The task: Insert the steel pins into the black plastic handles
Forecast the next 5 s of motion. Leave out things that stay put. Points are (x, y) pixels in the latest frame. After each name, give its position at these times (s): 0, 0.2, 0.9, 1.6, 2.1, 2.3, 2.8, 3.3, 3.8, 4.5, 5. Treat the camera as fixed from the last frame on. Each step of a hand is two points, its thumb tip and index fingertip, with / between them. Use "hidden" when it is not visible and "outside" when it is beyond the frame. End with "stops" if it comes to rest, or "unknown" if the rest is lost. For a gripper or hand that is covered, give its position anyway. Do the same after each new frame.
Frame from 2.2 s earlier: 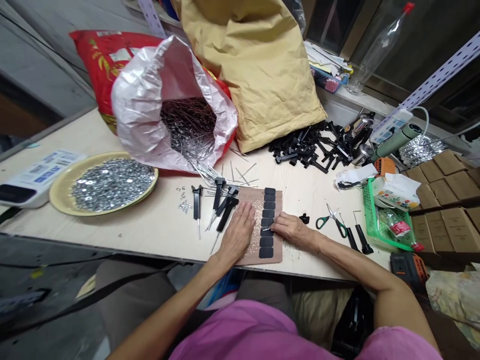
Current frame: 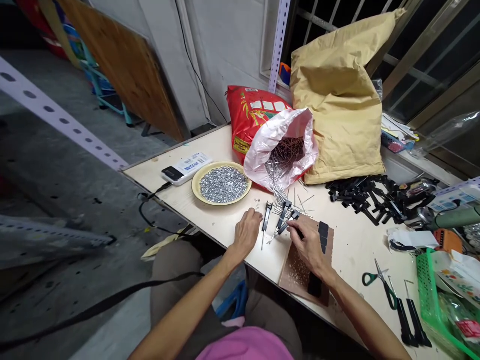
black plastic handle with steel pin: (300, 235) (297, 237) (305, 248) (310, 259) (309, 257) (309, 256) (305, 256) (307, 256) (315, 258) (311, 263) (310, 263)
left hand: (259, 219)/(263, 221) (266, 218)/(264, 221) (285, 239)/(279, 239) (294, 242)/(291, 246) (292, 242)/(290, 247) (294, 242)/(289, 244) (295, 244)/(286, 251) (294, 244)/(287, 255) (295, 244)/(288, 257) (299, 246)/(287, 258) (301, 248)/(287, 259)
right hand: (291, 228)/(284, 224) (286, 230)/(279, 228) (293, 245)/(285, 241) (301, 251)/(296, 251) (300, 249)/(295, 252) (300, 251)/(294, 251) (296, 251)/(292, 258) (298, 251)/(293, 255) (301, 252)/(296, 256) (302, 255)/(298, 259) (302, 254)/(300, 263)

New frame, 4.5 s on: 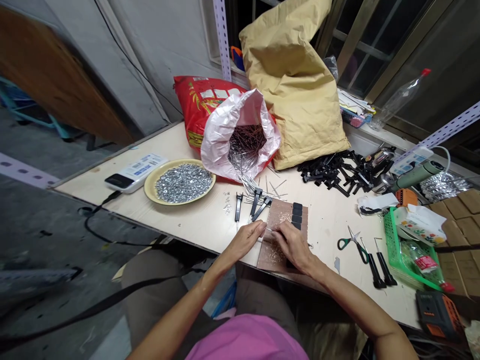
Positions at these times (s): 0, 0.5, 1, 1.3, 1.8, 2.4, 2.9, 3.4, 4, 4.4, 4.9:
black plastic handle with steel pin: (287, 238) (286, 239) (290, 238) (289, 239) (291, 236) (296, 240) (293, 237) (290, 240) (292, 257) (286, 264) (283, 272)
left hand: (267, 223)/(258, 237) (269, 225)/(259, 238) (268, 224)/(259, 238) (269, 224)/(261, 237) (270, 218)/(265, 235) (271, 229)/(269, 240) (274, 232)/(278, 228) (276, 229)/(271, 240) (294, 228)/(290, 235) (302, 237)/(301, 229) (309, 245)/(310, 238)
right hand: (272, 231)/(271, 236) (273, 231)/(273, 240) (273, 232)/(271, 236) (275, 231)/(273, 239) (276, 231)/(273, 234) (281, 234)/(279, 238) (285, 232)/(284, 239) (280, 234)/(281, 244) (287, 233)/(287, 236) (347, 246)/(348, 251) (353, 251)/(348, 235)

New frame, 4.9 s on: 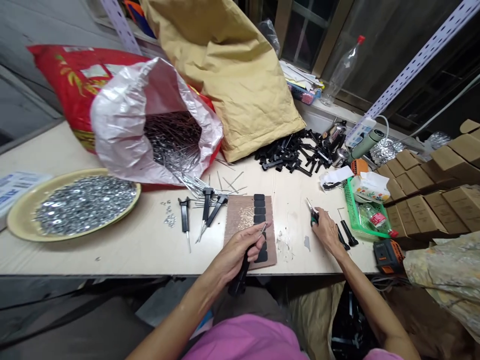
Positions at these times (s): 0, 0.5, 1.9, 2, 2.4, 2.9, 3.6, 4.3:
black plastic handle with steel pin: (243, 268) (238, 263) (240, 260) (239, 260) (238, 261) (240, 262) (239, 260) (237, 255)
green-handled scissors: (313, 213) (283, 233) (286, 222) (285, 222) (304, 221) (300, 218) stops
left hand: (267, 233)/(272, 225) (265, 232)/(266, 223) (261, 225)/(257, 226) (261, 225)/(257, 226) (259, 226)/(256, 226) (261, 228)/(258, 229) (260, 229)/(259, 228) (260, 231)/(264, 224)
right hand: (321, 224)/(315, 210) (282, 242)/(278, 224) (297, 222)/(282, 217) (294, 222)/(280, 219) (305, 231)/(300, 215) (273, 224)/(268, 220) (263, 221)/(265, 221) (265, 225)/(257, 228)

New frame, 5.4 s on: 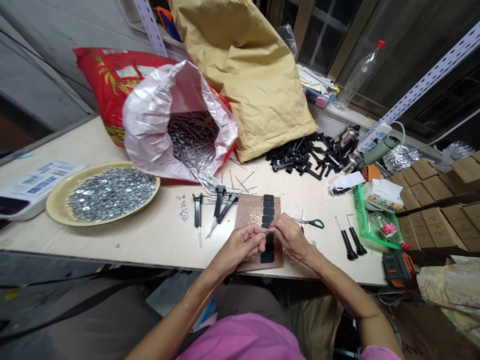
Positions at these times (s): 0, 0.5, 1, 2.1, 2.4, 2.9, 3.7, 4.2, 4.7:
black plastic handle with steel pin: (240, 263) (241, 257) (260, 246) (289, 234) (286, 233) (286, 226) (288, 229) (329, 254) (293, 211)
left hand: (269, 234)/(267, 236) (267, 230)/(265, 233) (266, 222)/(262, 222) (251, 224)/(255, 213) (250, 224)/(254, 213) (247, 225)/(253, 213) (246, 226)/(254, 213) (250, 225)/(256, 216) (251, 226)/(257, 217)
right hand: (270, 229)/(268, 234) (271, 221)/(266, 226) (273, 217)/(272, 230) (275, 229)/(271, 233) (273, 219)/(271, 218) (272, 233)/(268, 235) (273, 232)/(271, 235) (304, 245)/(302, 248) (277, 210)/(277, 213)

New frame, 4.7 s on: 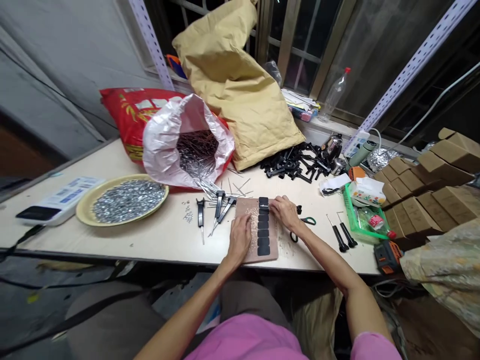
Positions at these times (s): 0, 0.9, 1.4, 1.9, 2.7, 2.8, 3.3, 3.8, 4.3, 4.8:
black plastic handle with steel pin: (285, 208) (292, 230) hidden hidden hidden hidden hidden hidden hidden hidden
black plastic handle with steel pin: (225, 211) (225, 211) (225, 211) (227, 200) (233, 202) (234, 206) (230, 213) (236, 215) (241, 216) (241, 217)
left hand: (247, 222)/(253, 215) (243, 221)/(248, 213) (194, 219)/(199, 215) (180, 221)/(186, 218) (181, 219)/(189, 220) (184, 216)/(187, 219) (195, 210)/(194, 213) (203, 209)/(203, 212) (210, 212)/(211, 213) (212, 211)/(212, 213)
right hand: (270, 208)/(270, 211) (280, 229)/(281, 235) (299, 237)/(292, 240) (217, 214)/(219, 217) (217, 204)/(210, 207) (217, 208)/(207, 210) (213, 215)/(202, 215) (217, 214)/(218, 217) (220, 215)/(222, 218) (222, 215)/(222, 218)

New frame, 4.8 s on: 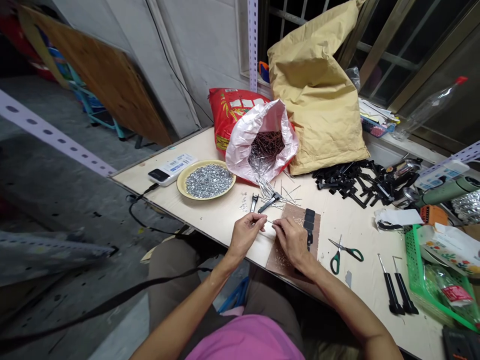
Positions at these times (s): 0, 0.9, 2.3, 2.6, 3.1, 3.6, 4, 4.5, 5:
black plastic handle with steel pin: (289, 231) (300, 236) (300, 240) (294, 240) (299, 241) (294, 235) (289, 229) (274, 246) (279, 245)
left hand: (267, 218)/(266, 219) (273, 224)/(268, 235) (274, 226)/(269, 238) (275, 224)/(268, 237) (276, 223)/(270, 236) (275, 219)/(278, 227) (285, 216)/(284, 218) (293, 218)/(292, 222) (300, 227)/(301, 227)
right hand: (273, 224)/(272, 226) (281, 230)/(280, 235) (282, 234)/(280, 239) (281, 233)/(279, 239) (283, 233)/(279, 237) (287, 228)/(283, 232) (284, 221)/(279, 223) (295, 214)/(289, 213) (300, 222)/(296, 223)

